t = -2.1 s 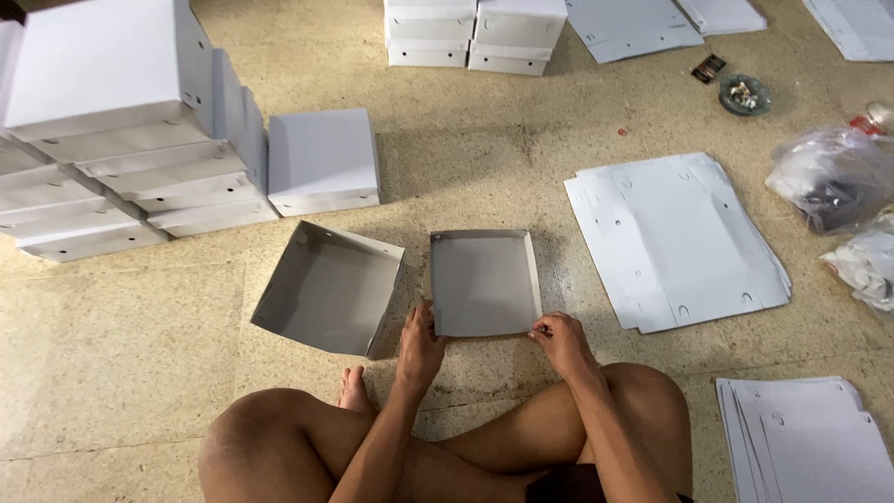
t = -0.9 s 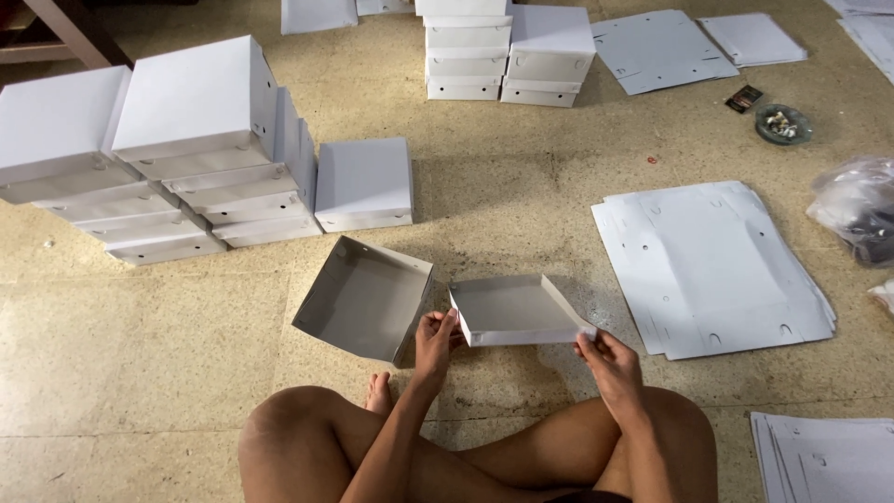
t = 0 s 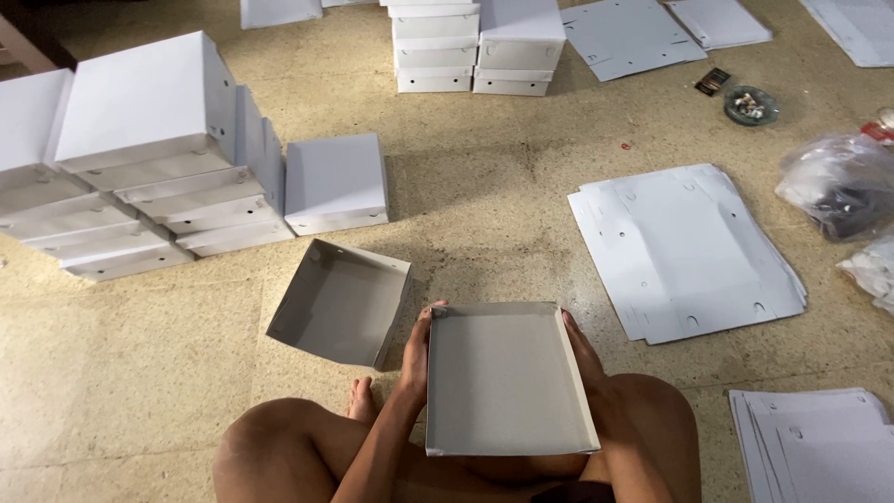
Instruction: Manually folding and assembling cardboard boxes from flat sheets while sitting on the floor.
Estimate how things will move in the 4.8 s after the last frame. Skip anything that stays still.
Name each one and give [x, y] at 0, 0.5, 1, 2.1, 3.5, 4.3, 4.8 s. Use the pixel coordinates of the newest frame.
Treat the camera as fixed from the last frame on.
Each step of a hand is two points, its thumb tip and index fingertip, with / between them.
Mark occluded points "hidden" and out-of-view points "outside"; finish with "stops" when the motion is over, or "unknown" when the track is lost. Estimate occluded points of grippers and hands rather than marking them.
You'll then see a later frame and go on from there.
shallow white cardboard box lid: [506, 379] [502, 390] [504, 343] [580, 278] [456, 303] [440, 294] [449, 344]
white cardboard box base with holes: [341, 303] [341, 303] [341, 303] [427, 326] [457, 351] [473, 299] [477, 355]
left hand: [427, 318]/[449, 305] [427, 317]/[439, 327] [397, 324]/[376, 301] [434, 382]/[376, 316] [429, 362]/[413, 308] [468, 363]/[462, 316] [431, 342]/[448, 321]
right hand: [561, 319]/[545, 306] [560, 320]/[539, 322] [588, 322]/[574, 318] [621, 318]/[619, 291] [490, 371]/[515, 309] [474, 373]/[483, 326] [511, 315]/[529, 294]

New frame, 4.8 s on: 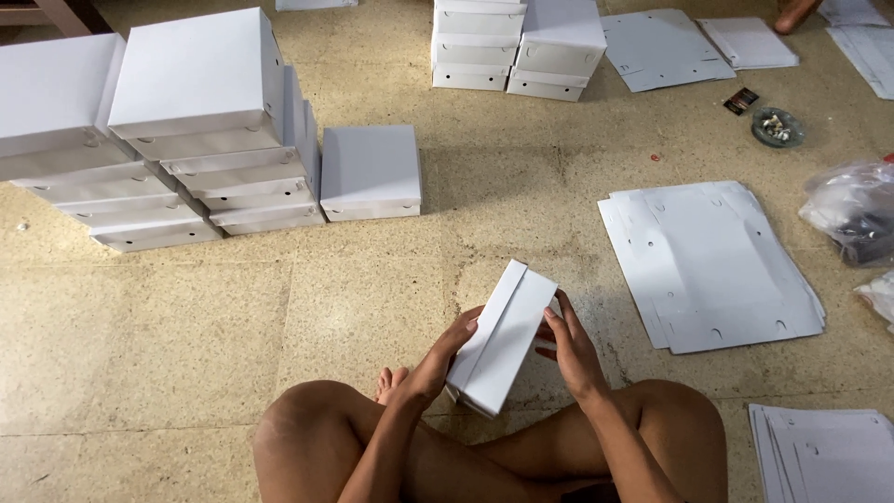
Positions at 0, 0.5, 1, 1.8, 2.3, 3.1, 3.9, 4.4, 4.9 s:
shallow white cardboard box lid: [486, 330] [485, 333] [480, 318] [493, 283] [502, 277] [360, 140] stops
white cardboard box base with holes: [513, 342] [516, 338] [512, 321] [520, 288] [517, 337] [362, 191] [370, 190] stops
white die-cut cardboard box blank: [711, 264] [711, 264] [711, 264] [711, 264] [711, 264] [711, 264] [711, 264] [736, 256] [745, 148]
left hand: [465, 328]/[476, 310] [475, 332]/[480, 289] [487, 338]/[473, 290] [485, 339]/[482, 313] [524, 366]/[514, 324] [457, 298]/[440, 285] [470, 332]/[467, 321] [468, 333]/[466, 316] [507, 354]/[479, 292]
right hand: [547, 305]/[559, 287] [524, 346]/[543, 295] [508, 343]/[532, 299] [506, 353]/[519, 318] [566, 324]/[557, 312] [412, 160]/[411, 188] [639, 311]/[675, 297] [723, 283]/[736, 272] [786, 231]/[774, 236]

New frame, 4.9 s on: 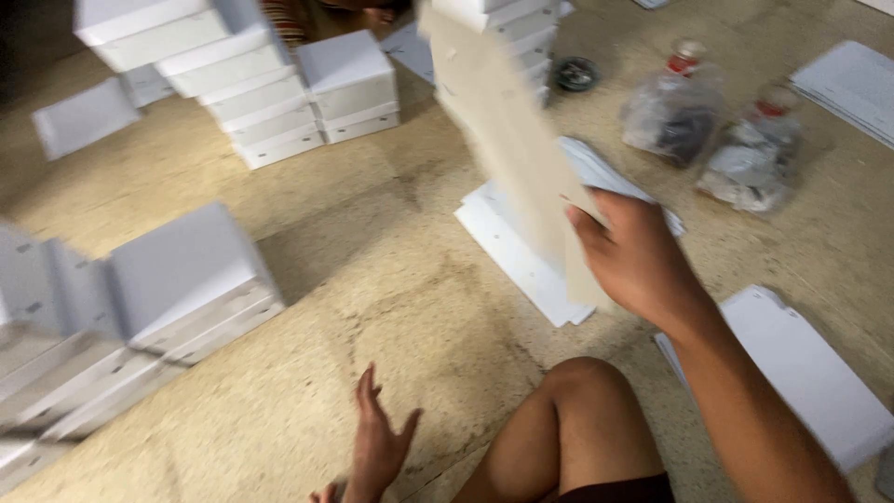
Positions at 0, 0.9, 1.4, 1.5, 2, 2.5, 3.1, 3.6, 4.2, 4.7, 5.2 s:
white die-cut cardboard box blank: [514, 147] [426, 345] [404, 362] [404, 375] [381, 384] [394, 377] [411, 357] [402, 366] [397, 341] [368, 395] [354, 401]
left hand: [423, 415]/[369, 366] [343, 469]/[356, 435] [341, 435]/[321, 421] [365, 438]/[367, 438] [379, 460]/[350, 407] [345, 466]/[307, 414] [362, 438]/[370, 432] [377, 455]/[372, 415] [375, 432]/[370, 431] [436, 476]/[437, 467] [428, 476]/[432, 449]
right hand: [573, 219]/[570, 224] [502, 361]/[510, 358] [515, 360]/[514, 340] [509, 356]/[508, 336] [495, 391]/[478, 372] [487, 361]/[489, 354] [495, 340]/[499, 331] [470, 391]/[461, 386] [468, 382]/[466, 375] [438, 461]/[447, 416] [439, 447]/[436, 414]

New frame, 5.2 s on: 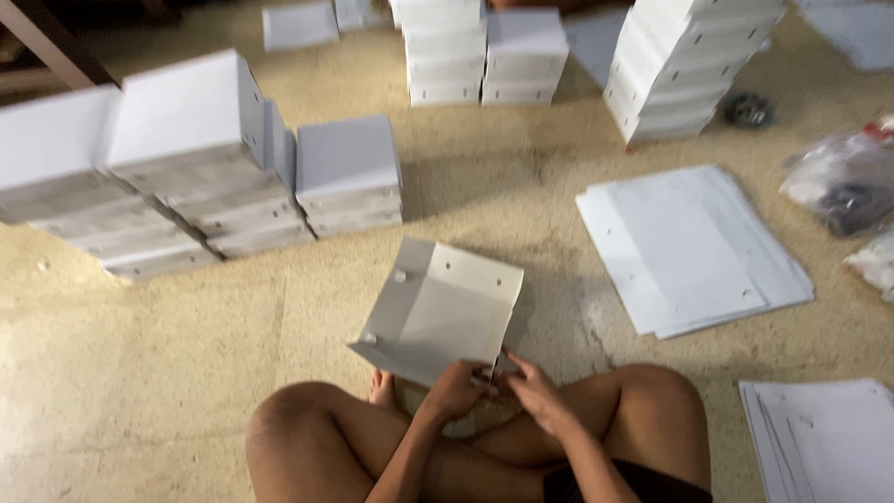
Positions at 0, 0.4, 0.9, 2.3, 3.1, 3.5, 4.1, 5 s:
white die-cut cardboard box blank: [444, 314] [436, 314] [436, 313] [448, 326] [438, 330] [430, 331] [438, 334] [464, 313]
left hand: [488, 394]/[497, 376] [486, 371]/[486, 367] [484, 368]/[489, 363] [526, 300]/[498, 297] [499, 331]/[508, 327] [502, 331]/[507, 328] [493, 380]/[492, 384] [455, 381]/[479, 369]
right hand: [503, 378]/[507, 354] [499, 367]/[509, 347] [499, 364]/[505, 352] [515, 347]/[524, 333] [523, 344]/[520, 347] [512, 339]/[510, 343] [533, 336]/[532, 333] [528, 345]/[534, 340]

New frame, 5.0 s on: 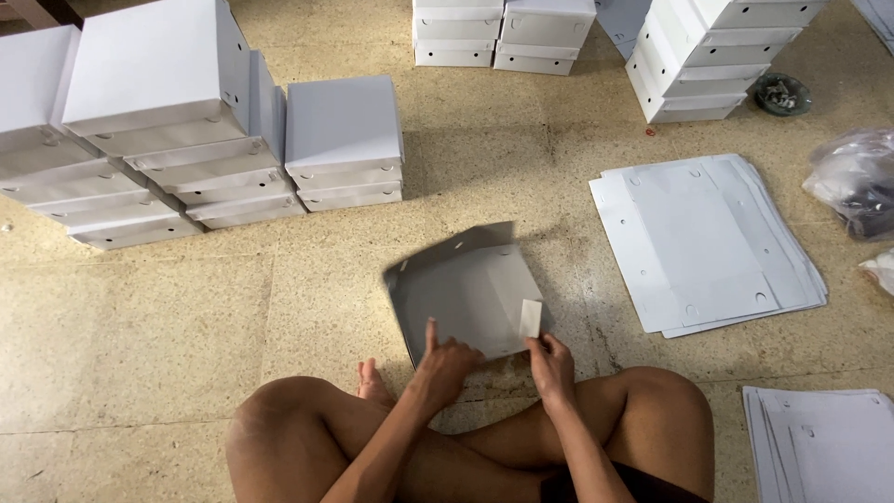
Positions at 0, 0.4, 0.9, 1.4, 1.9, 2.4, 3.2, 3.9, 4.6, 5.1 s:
white die-cut cardboard box blank: [464, 300] [472, 283] [462, 294] [468, 294] [446, 295] [445, 297] [444, 298] [440, 328] [434, 332] [437, 335]
left hand: [451, 371]/[477, 360] [476, 354]/[468, 361] [450, 361]/[448, 359] [464, 360]/[463, 368] [485, 354]/[481, 347] [480, 349]/[483, 346] [478, 359]/[486, 351] [499, 306]/[480, 300] [496, 333]/[506, 322] [493, 335]/[506, 323]
right hand: [529, 339]/[534, 332] [502, 345]/[494, 342] [548, 326]/[543, 309] [530, 333]/[553, 321] [495, 352]/[505, 335] [491, 357]/[498, 341] [488, 358]/[498, 340] [506, 341]/[512, 328] [526, 339]/[518, 341] [526, 339]/[515, 344]

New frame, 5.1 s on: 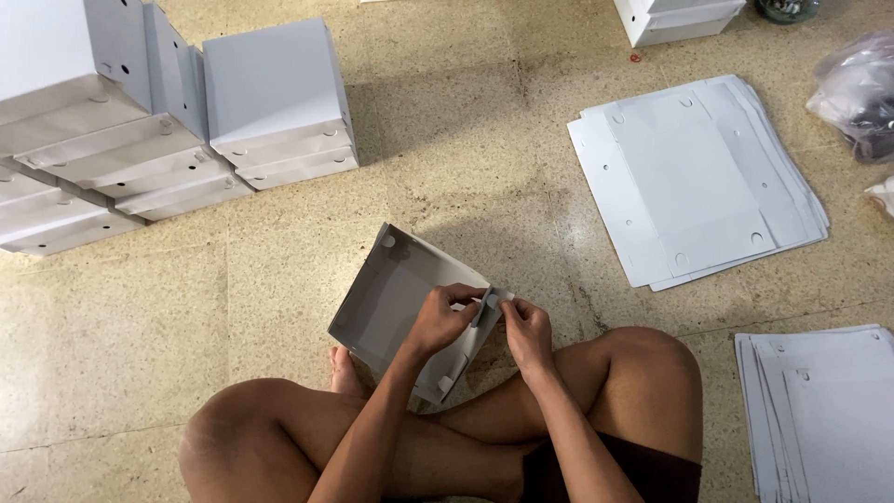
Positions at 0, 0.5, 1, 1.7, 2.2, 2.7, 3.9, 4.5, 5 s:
white die-cut cardboard box blank: [412, 312] [412, 316] [411, 317] [419, 311] [442, 281] [500, 290] [470, 276] [482, 273] [473, 276]
left hand: [471, 307]/[485, 293] [478, 302]/[484, 298] [482, 302]/[486, 297] [480, 337]/[490, 322] outside [348, 388]/[357, 341] [221, 337]/[224, 323] [223, 321]/[194, 276] [352, 404]/[355, 406]
right hand: [509, 304]/[499, 310] [496, 307]/[494, 311] [494, 308]/[494, 308] [500, 320]/[495, 282] [490, 328]/[500, 333] [563, 332]/[554, 327] [535, 331]/[532, 325] [528, 345]/[530, 343] [524, 335]/[527, 334]

